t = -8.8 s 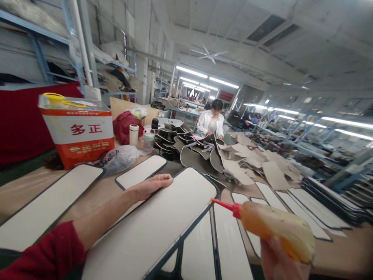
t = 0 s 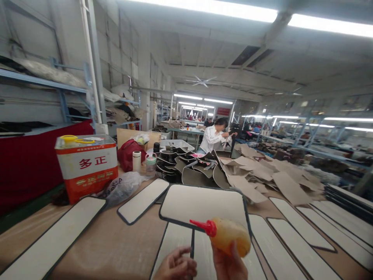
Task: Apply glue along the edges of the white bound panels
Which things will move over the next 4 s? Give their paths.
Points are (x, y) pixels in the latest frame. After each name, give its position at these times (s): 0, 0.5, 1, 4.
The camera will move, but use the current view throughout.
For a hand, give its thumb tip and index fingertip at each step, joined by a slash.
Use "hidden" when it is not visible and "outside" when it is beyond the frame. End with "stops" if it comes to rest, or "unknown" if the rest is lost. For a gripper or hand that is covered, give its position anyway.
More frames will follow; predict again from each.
glue squeeze bottle with red nozzle: (226, 236) (249, 240) (280, 245) (270, 260)
wide white panel with dark binding: (204, 206) (187, 224) (157, 233) (143, 241)
left hand: (186, 250)/(188, 243) (197, 211)/(200, 196) (166, 216)/(180, 199) (151, 218)/(168, 204)

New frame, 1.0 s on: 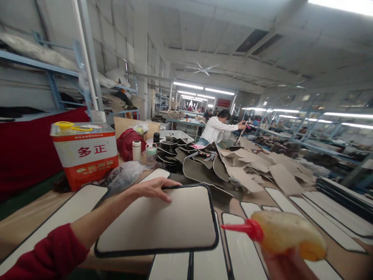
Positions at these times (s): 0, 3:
glue squeeze bottle with red nozzle: (283, 233) (273, 246)
wide white panel with dark binding: (162, 220) (149, 228)
left hand: (171, 205)/(183, 189) (156, 207)/(172, 193)
right hand: (287, 236)/(282, 219) (269, 251)/(281, 224)

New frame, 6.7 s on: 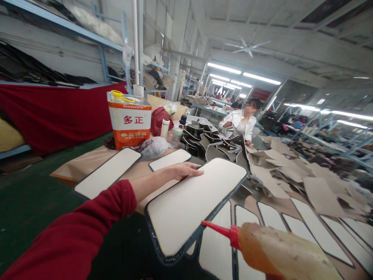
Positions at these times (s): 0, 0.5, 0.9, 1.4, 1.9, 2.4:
glue squeeze bottle with red nozzle: hidden hidden hidden (277, 203) (247, 229) (233, 222)
wide white panel with dark binding: (195, 202) (197, 197) (196, 189) (200, 199) (199, 198) (196, 200)
left hand: (205, 175)/(206, 169) (206, 170)/(206, 169) (204, 167)/(204, 163) (212, 176)/(214, 167) (201, 176)/(210, 164) (197, 181)/(209, 167)

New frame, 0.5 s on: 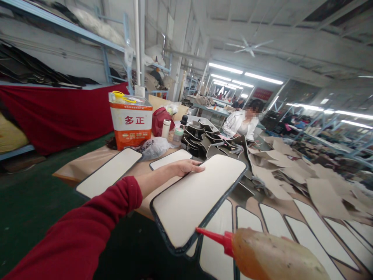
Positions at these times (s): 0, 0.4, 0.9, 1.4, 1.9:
glue squeeze bottle with red nozzle: hidden hidden (280, 206) (249, 233) (234, 225)
wide white panel with dark binding: (198, 198) (197, 190) (201, 201) (200, 200) (197, 202)
left hand: (207, 171)/(208, 170) (206, 168)/(205, 164) (213, 177)/(215, 168) (202, 177)/(212, 165) (198, 183)/(211, 168)

